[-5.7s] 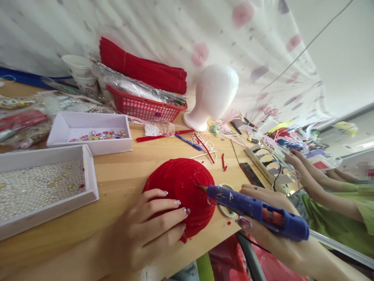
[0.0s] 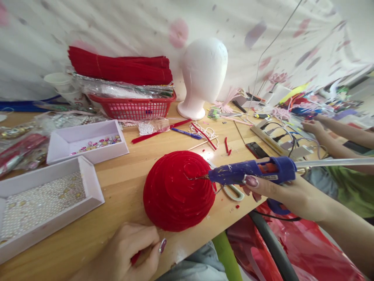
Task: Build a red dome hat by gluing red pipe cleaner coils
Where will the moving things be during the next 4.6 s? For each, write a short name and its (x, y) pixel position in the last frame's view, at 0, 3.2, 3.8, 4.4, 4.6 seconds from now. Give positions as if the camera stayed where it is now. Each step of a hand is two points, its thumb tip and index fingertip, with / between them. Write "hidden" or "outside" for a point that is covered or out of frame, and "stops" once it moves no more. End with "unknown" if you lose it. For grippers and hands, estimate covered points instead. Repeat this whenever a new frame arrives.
blue hot glue gun with glue stick: (256, 172) (254, 149) stops
red pipe cleaner dome hat: (179, 190) (179, 190) (186, 191) (189, 192) (189, 193)
small red pipe cleaner coil: (136, 257) (213, 253) (195, 170) (192, 169) (191, 170)
left hand: (155, 236)/(143, 263) (197, 254)/(195, 271) (176, 191)/(174, 163) (177, 195)/(185, 176) (177, 196)/(182, 172)
right hand: (240, 181)/(245, 192) (221, 254)/(219, 254) (204, 171)/(203, 177) stops

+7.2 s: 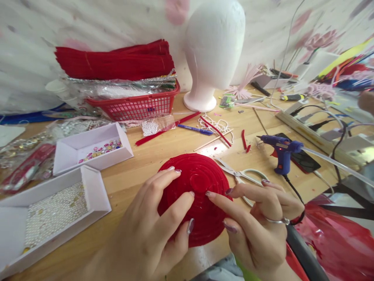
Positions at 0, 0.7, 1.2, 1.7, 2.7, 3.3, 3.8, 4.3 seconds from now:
right hand: (231, 215)/(210, 195) (231, 213)/(209, 193) (235, 220)/(211, 198) (247, 224)/(218, 201) (222, 215)/(209, 195) (218, 212)/(210, 197) (216, 211)/(209, 197) (214, 214)/(207, 201)

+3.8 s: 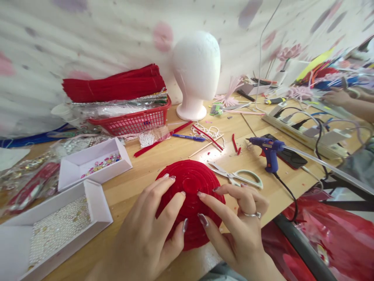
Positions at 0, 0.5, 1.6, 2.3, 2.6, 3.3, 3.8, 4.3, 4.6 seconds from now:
red pipe cleaner dome hat: (189, 204) (188, 204) (188, 205) (188, 205) (189, 205) (190, 205) (189, 209) (188, 212) (187, 212)
left hand: (174, 213)/(185, 195) (173, 214)/(185, 196) (174, 215)/(180, 195) (173, 216)/(190, 196) (173, 214)/(193, 191) (172, 215)/(193, 195) (174, 213)/(181, 190) stops
right hand: (208, 209)/(200, 197) (205, 211)/(197, 200) (210, 209)/(204, 197) (210, 211)/(200, 199) (211, 210)/(200, 199) (216, 210)/(202, 199) (209, 184)/(204, 180) (221, 172)/(214, 174) (204, 183)/(204, 188)

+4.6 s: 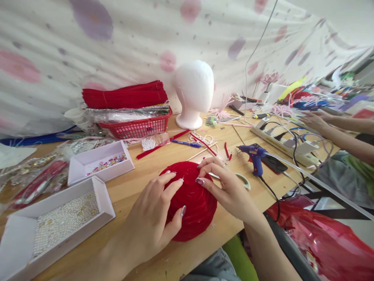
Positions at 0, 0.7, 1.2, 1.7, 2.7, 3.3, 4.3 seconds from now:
red pipe cleaner dome hat: (186, 201) (187, 202) (189, 202) (189, 201) (188, 194) stops
left hand: (176, 204)/(182, 182) (175, 204)/(181, 180) (175, 204)/(179, 181) (175, 204)/(180, 181) (174, 205)/(190, 188) (175, 203)/(190, 184) (174, 204)/(193, 184)
right hand: (200, 178)/(200, 182) (222, 174)/(221, 180) (259, 165)/(260, 190) (239, 200)/(230, 164) (203, 216)/(197, 188) (201, 216)/(197, 189) (202, 208)/(197, 189)

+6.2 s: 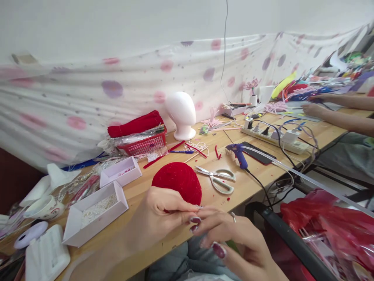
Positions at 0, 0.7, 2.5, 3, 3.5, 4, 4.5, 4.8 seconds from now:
left hand: (198, 211)/(203, 211) (118, 158)/(112, 179) (164, 205)/(155, 163) (162, 204)/(155, 164) (146, 174)/(148, 173) (143, 174)/(142, 161) (134, 170)/(134, 163) (151, 179)/(154, 168)
right hand: (210, 245)/(198, 249) (199, 179)/(200, 176) (198, 202)/(196, 198) (210, 184)/(206, 183) (220, 182)/(224, 204) (190, 186)/(190, 188) (224, 160)/(229, 154) (200, 169)/(197, 158)

